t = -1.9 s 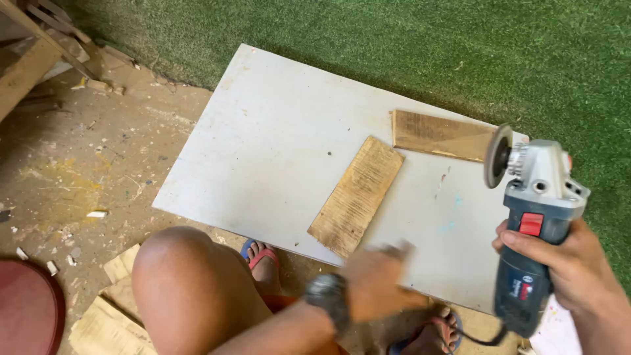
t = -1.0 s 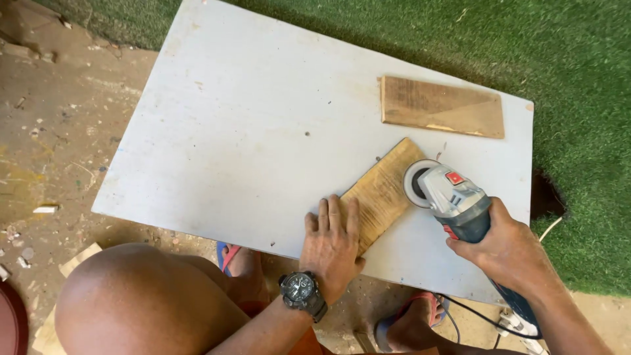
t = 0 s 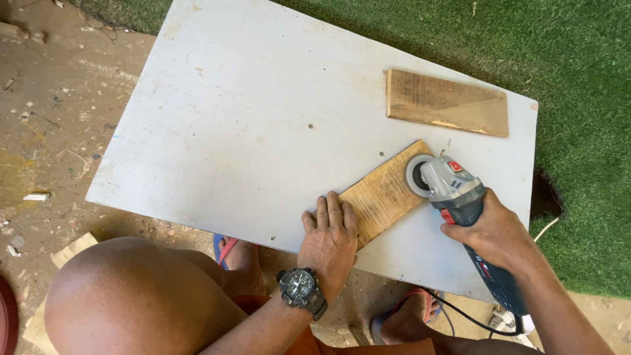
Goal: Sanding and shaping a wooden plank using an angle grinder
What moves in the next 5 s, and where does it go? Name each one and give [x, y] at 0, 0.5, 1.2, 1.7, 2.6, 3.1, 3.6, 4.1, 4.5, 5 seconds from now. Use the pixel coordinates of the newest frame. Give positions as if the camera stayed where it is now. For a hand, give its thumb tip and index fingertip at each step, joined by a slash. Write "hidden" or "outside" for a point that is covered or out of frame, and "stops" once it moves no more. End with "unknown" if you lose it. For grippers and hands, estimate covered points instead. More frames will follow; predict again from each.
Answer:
blue and silver angle grinder: [465, 214] [467, 216] [473, 215] [467, 228] [476, 208] [470, 211] [450, 227] [459, 219] [462, 205] [463, 205]
left hand: [347, 244]/[343, 201] [347, 236]/[342, 201] [350, 247]/[341, 204] [352, 256]/[342, 203] [351, 257]/[342, 207] [349, 257]/[341, 207] [347, 257]/[337, 223] [348, 258]/[339, 223] [349, 260]/[339, 221] [351, 259]/[330, 218]
right hand: [442, 232]/[469, 196] [444, 234]/[472, 198] [452, 233]/[480, 202] [444, 247]/[470, 208] [455, 224]/[482, 192] [449, 229]/[478, 197] [428, 247]/[452, 212] [436, 241]/[462, 206] [442, 225]/[468, 195] [439, 223]/[467, 191]

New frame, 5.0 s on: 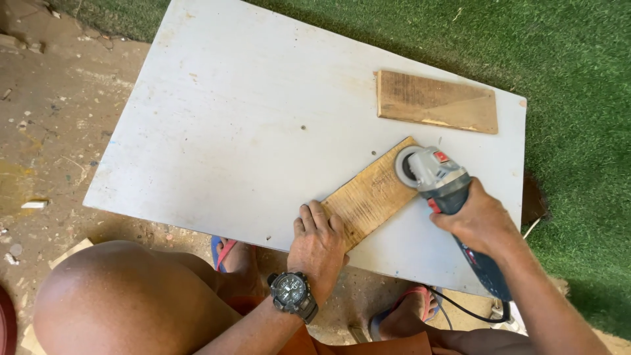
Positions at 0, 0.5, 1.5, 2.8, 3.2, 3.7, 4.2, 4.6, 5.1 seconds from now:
blue and silver angle grinder: [454, 202] [439, 209] [439, 206] [435, 195] [455, 175] [423, 198] [413, 222] [463, 204] [454, 235]
left hand: [344, 257]/[323, 217] [342, 258]/[324, 221] [337, 257]/[324, 222] [323, 248]/[325, 223] [325, 245]/[325, 227] [327, 248]/[320, 223] [339, 260]/[320, 222] stops
right hand: [430, 221]/[457, 188] [420, 231]/[442, 193] [419, 228]/[442, 193] [419, 215]/[441, 180] [438, 194]/[461, 163] [406, 222]/[426, 181] [404, 252]/[416, 209] [443, 228]/[467, 187] [438, 258]/[462, 223]

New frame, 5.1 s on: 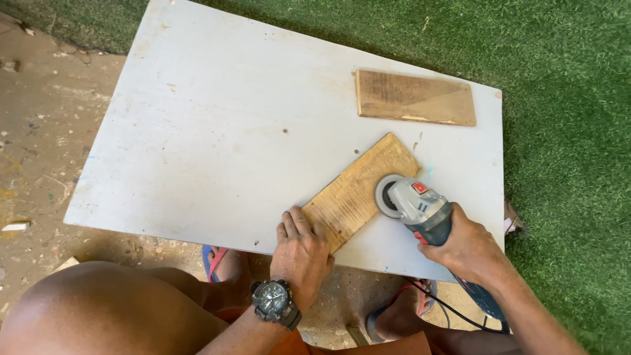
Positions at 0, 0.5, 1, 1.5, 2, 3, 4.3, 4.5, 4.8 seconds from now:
blue and silver angle grinder: [437, 229] [452, 209] [469, 197] [437, 203] [429, 188] [401, 205] [423, 201] [417, 202] [451, 193]
right hand: [422, 252]/[443, 217] [433, 231]/[456, 193] [450, 214]/[481, 188] [420, 225]/[440, 191] [411, 210]/[431, 172] [390, 233]/[408, 187] [405, 228]/[423, 186] [401, 228]/[417, 182] [432, 212]/[457, 181]

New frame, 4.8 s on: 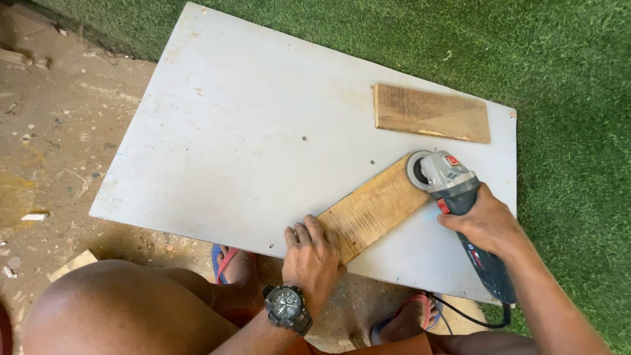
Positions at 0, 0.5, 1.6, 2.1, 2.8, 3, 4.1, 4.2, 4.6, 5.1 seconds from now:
blue and silver angle grinder: [461, 205] [471, 231] [437, 254] [474, 231] [468, 233] [497, 228] [527, 252] [518, 253] [484, 265] [474, 261]
light wooden plank: [371, 209] [370, 209] [372, 206] [374, 208] [371, 208] [378, 208] [387, 178] [387, 184] [392, 199] [390, 206]
left hand: [337, 266]/[317, 232] [337, 265]/[318, 236] [332, 263]/[316, 237] [337, 265]/[321, 234] [338, 269]/[324, 234] [344, 269]/[331, 234] [334, 227]/[341, 203] [340, 228]/[343, 194] [354, 242]/[356, 213] [332, 251]/[362, 215]
right hand: [442, 223]/[468, 194] [451, 248]/[475, 218] [422, 280]/[437, 239] [455, 251]/[479, 216] [450, 254]/[472, 216] [478, 244]/[501, 220] [503, 264]/[517, 228] [492, 270]/[505, 231] [460, 285]/[476, 245] [454, 279]/[475, 246]

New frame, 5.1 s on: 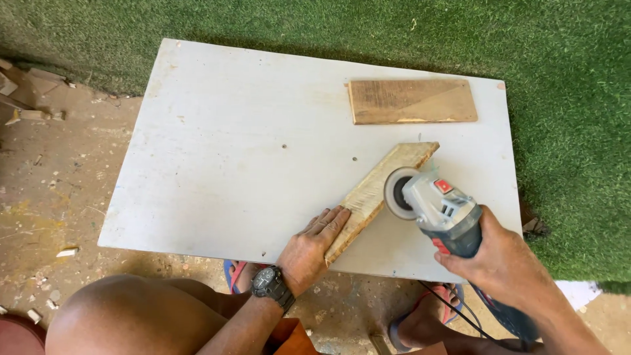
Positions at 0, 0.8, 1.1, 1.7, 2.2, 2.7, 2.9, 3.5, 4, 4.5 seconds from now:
blue and silver angle grinder: [460, 240] [433, 245] [425, 257] [436, 250] [411, 264] [424, 256] [415, 260] [419, 260] [435, 251] [427, 253]
light wooden plank: [373, 196] [371, 189] [373, 189] [370, 184] stops
left hand: [323, 246]/[346, 208] [325, 253]/[340, 207] [321, 247]/[336, 205] [319, 246]/[335, 203] [327, 241]/[332, 211] [322, 237]/[332, 201] stops
right hand: [440, 260]/[462, 224] [419, 270]/[438, 231] [413, 284]/[428, 242] [418, 274]/[442, 234] [395, 295]/[411, 247] [411, 289]/[425, 243] [403, 292]/[416, 245] [404, 290]/[421, 241] [417, 278]/[437, 234] [410, 282]/[421, 232]

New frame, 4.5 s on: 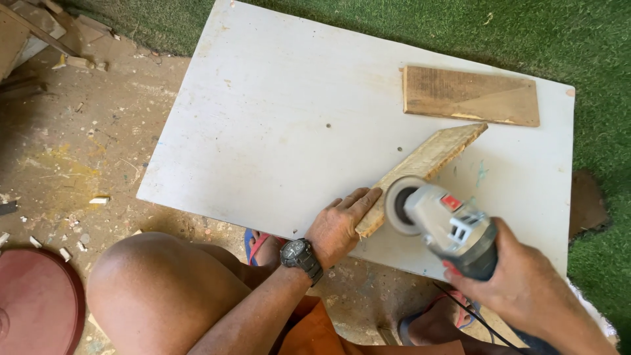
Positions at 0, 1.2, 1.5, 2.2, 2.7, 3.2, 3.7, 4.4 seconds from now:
blue and silver angle grinder: [473, 254] [535, 196] [543, 188] [545, 191] [536, 199] [572, 209] [564, 228] [558, 235]
light wooden plank: [416, 173] [407, 179] [410, 178] [412, 178] [409, 178] [392, 160] [363, 149] [376, 157]
left hand: [356, 222]/[378, 187] [360, 216]/[378, 185] [359, 218]/[379, 186] [367, 216]/[379, 187] [365, 216]/[379, 185] [363, 196]/[360, 188] [321, 201]/[300, 160] [346, 204]/[338, 178]
right hand: [451, 281]/[468, 232] [498, 215]/[522, 173] [514, 201]/[541, 165] [516, 202]/[541, 167] [507, 211]/[531, 178] [539, 217]/[557, 186] [534, 240]/[558, 216] [525, 251]/[555, 213]

